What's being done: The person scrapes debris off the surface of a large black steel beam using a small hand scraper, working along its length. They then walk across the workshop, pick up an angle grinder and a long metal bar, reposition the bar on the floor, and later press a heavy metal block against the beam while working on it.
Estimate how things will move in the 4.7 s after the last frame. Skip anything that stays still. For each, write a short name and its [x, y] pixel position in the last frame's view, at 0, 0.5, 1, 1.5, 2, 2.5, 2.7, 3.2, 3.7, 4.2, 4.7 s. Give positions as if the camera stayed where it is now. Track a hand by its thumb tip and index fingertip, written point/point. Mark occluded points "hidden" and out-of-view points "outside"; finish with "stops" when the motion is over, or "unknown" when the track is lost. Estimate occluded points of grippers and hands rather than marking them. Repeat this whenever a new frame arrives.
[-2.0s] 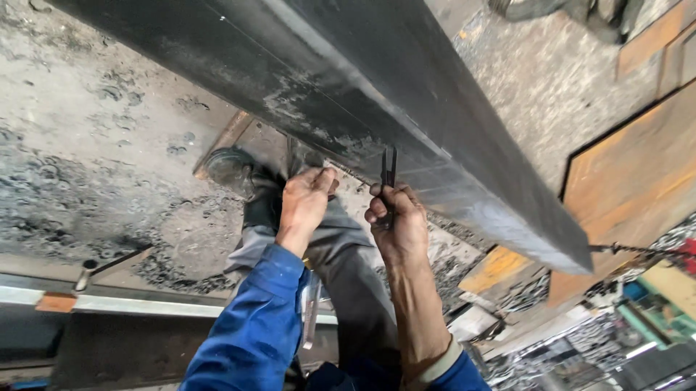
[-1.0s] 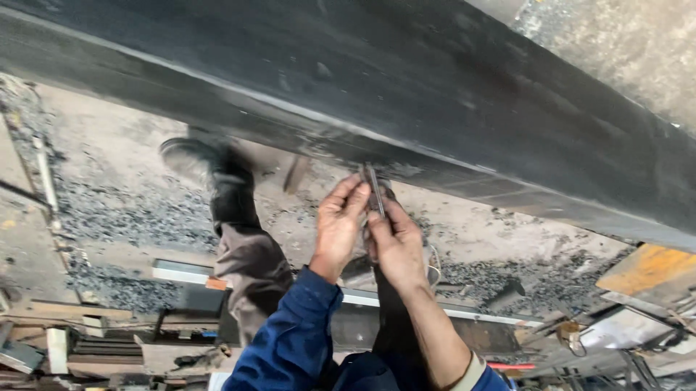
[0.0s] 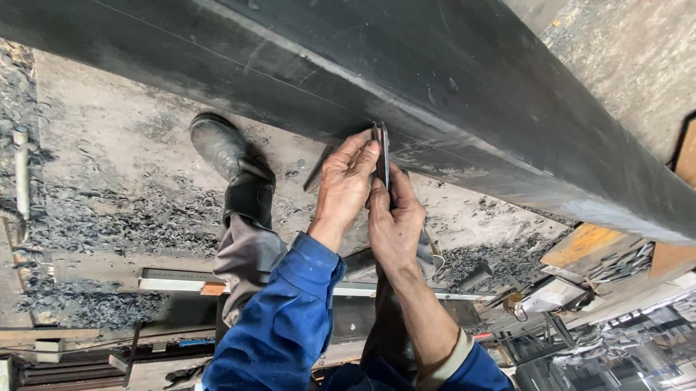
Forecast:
small two-pronged metal scraper (dividers): [382, 160] [383, 159] [383, 162] [378, 159] [376, 149] [354, 169] [372, 173] [384, 152] [225, 177] [96, 75] [107, 66]
left hand: [374, 146]/[380, 132] [373, 145]/[380, 132] [373, 145]/[383, 132] [372, 143]/[378, 154] [371, 140]/[364, 151] [336, 133]/[344, 148] [357, 139]/[367, 143] [394, 145]/[379, 143] [212, 168]/[216, 147] [72, 49]/[88, 27] [81, 40]/[95, 25]
right hand: [377, 183]/[379, 159] [377, 181]/[381, 158] [379, 179]/[385, 155] [373, 174]/[369, 176] [341, 193]/[381, 162] [349, 181]/[343, 163] [376, 181]/[361, 162] [393, 186]/[384, 182] [225, 215]/[222, 179] [96, 124]/[87, 79] [109, 114]/[104, 68]

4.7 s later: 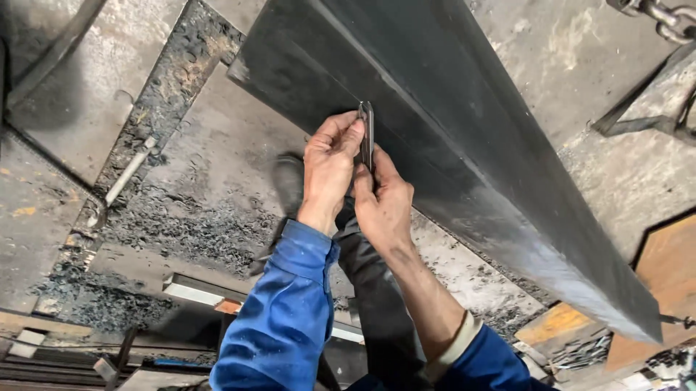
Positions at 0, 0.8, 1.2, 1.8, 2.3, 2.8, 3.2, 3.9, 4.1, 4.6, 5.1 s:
small two-pronged metal scraper (dividers): [367, 139] [362, 138] [367, 136] [363, 140] [365, 124] [336, 132] [366, 129] [413, 272] [394, 314] [405, 332] hidden
left hand: [359, 123]/[365, 115] [358, 122]/[363, 111] [363, 122]/[369, 111] [356, 113]/[364, 118] [357, 108]/[349, 116] [307, 111]/[318, 124] [355, 123]/[363, 114] [275, 339]/[276, 304] [244, 315]/[240, 290] unknown
right hand: [361, 167]/[363, 139] [355, 161]/[363, 138] [364, 162]/[373, 134] [351, 152]/[349, 144] [321, 171]/[370, 146] [330, 136]/[330, 126] [380, 153]/[363, 140] [409, 283]/[403, 277] [390, 322]/[382, 319] [399, 333]/[396, 328] [416, 315]/[404, 305]

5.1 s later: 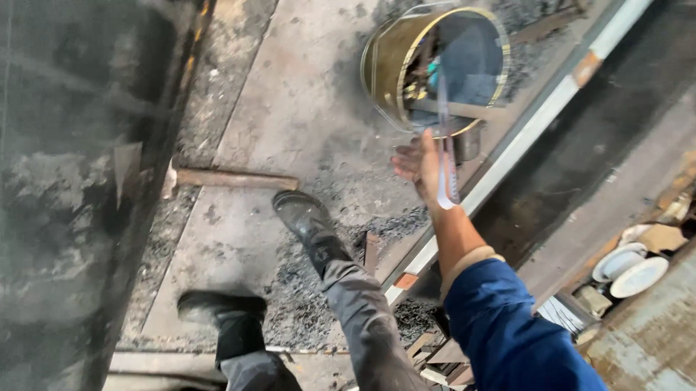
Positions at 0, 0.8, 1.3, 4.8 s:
gold metal tool bucket: [437, 72] [354, 202] outside hidden
wooden-handled hammer: [228, 179] [228, 179] [228, 179] [228, 230]
left hand: [299, 373]/[280, 356] outside outside outside
right hand: [427, 132]/[411, 143] [390, 250]/[395, 252] outside [215, 291]/[225, 278]

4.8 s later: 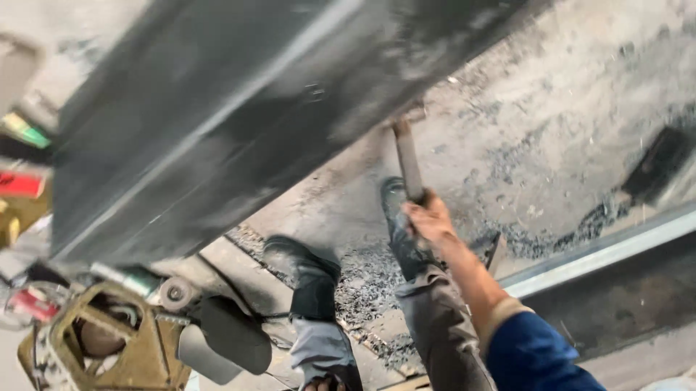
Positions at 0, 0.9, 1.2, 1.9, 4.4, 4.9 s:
wooden-handled hammer: [408, 157] [177, 282] [169, 303] [169, 303] hidden hidden
green corded angle grinder: [139, 283] [139, 283] [139, 283] [139, 283] outside outside
left hand: [320, 382]/[309, 373] outside outside outside outside unknown
right hand: [403, 205]/[410, 199] [137, 358]/[156, 354] [167, 354]/[187, 330] outside/[280, 378] outside outside

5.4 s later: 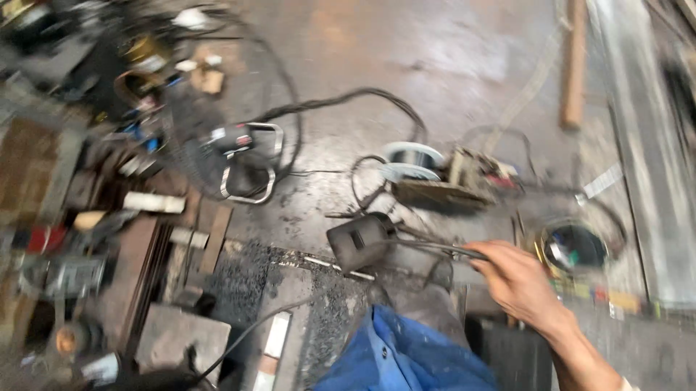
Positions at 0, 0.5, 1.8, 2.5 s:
green corded angle grinder: [364, 267] [318, 290] [270, 296] [255, 314]
left hand: [175, 378]/[178, 371] [335, 304]/[315, 275] [284, 295]/[256, 270] [276, 308]/[246, 290]
right hand: [476, 266]/[470, 250] [398, 47]/[387, 43] [399, 271]/[395, 262] [413, 250]/[413, 232]

